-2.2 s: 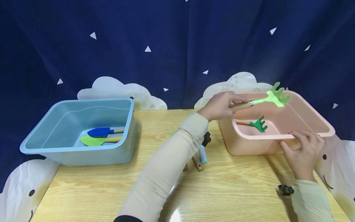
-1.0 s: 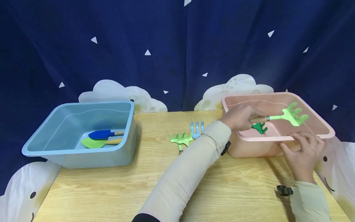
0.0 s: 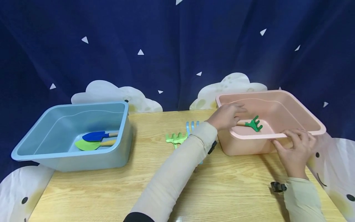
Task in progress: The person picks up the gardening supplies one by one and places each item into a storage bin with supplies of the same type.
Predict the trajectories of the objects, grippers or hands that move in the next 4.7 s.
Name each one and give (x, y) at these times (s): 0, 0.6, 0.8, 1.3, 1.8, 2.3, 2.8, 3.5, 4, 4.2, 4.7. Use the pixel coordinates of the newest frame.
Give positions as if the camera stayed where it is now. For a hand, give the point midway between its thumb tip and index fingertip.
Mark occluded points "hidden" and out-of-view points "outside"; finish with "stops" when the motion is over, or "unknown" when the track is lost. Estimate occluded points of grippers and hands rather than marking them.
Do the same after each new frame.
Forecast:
light green hand rake with wooden handle: (175, 145) (175, 145) (175, 145) (175, 145) (175, 145) (169, 152) (163, 149) (156, 140) (158, 141) stops
left hand: (244, 114) (215, 106) (209, 108) (193, 121) (185, 141) (181, 159) (176, 154) (164, 143) (163, 145) (161, 144) (159, 145)

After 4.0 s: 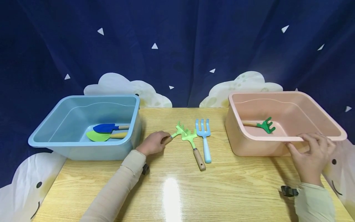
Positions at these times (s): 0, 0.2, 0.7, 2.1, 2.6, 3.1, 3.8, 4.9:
light green hand rake with wooden handle: (172, 136) (173, 136) (173, 136) (172, 136) (173, 136) (174, 135) (182, 121) (203, 97)
left hand: (171, 141) (170, 140) (167, 141) (171, 141) (172, 141) (170, 138) (176, 126) (191, 101)

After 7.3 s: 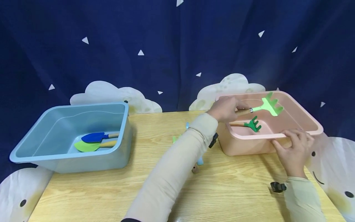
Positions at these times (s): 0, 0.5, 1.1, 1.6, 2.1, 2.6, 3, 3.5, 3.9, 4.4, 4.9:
light green hand rake with wooden handle: (255, 110) (257, 111) (258, 111) (259, 112) (263, 114) (262, 123) hidden hidden hidden hidden hidden
light green hand rake with wooden handle: (194, 168) (194, 168) (194, 168) (194, 168) (194, 168) (194, 168) (194, 168) (194, 168) (194, 168) (194, 168) (186, 154)
left hand: (245, 112) (249, 113) (249, 113) (246, 114) (250, 116) (249, 113) (235, 105) (201, 113) (195, 130) (191, 153) (189, 159)

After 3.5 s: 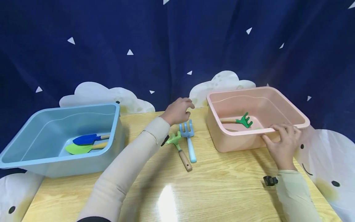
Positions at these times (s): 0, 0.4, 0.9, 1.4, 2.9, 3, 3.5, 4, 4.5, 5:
light green hand rake with wooden handle: (180, 150) (180, 150) (180, 150) (177, 151) (162, 144) (162, 145) (164, 145) (165, 148) (165, 148) (166, 151)
left hand: (193, 110) (187, 128) (184, 151) (182, 157) (167, 152) (167, 153) (165, 148) (165, 150) (166, 152) (166, 154)

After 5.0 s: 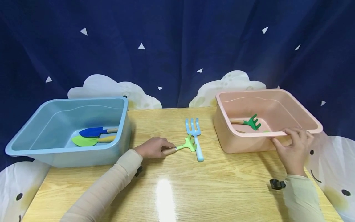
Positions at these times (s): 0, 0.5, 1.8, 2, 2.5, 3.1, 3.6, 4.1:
light green hand rake with wooden handle: (177, 149) (176, 148) (180, 117) (180, 115) (180, 112) (191, 98) (207, 89) (224, 89)
left hand: (172, 152) (171, 151) (175, 123) (175, 121) (174, 118) (186, 104) (198, 95) (213, 94)

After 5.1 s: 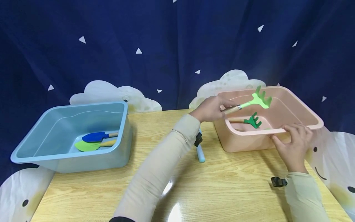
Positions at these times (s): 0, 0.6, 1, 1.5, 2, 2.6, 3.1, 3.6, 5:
light green hand rake with wooden handle: (243, 105) (245, 108) (257, 107) (259, 107) (253, 120) (245, 129) stops
left hand: (231, 110) (233, 113) (243, 110) (245, 110) (246, 106) (219, 107) (203, 118) (193, 125) (202, 144)

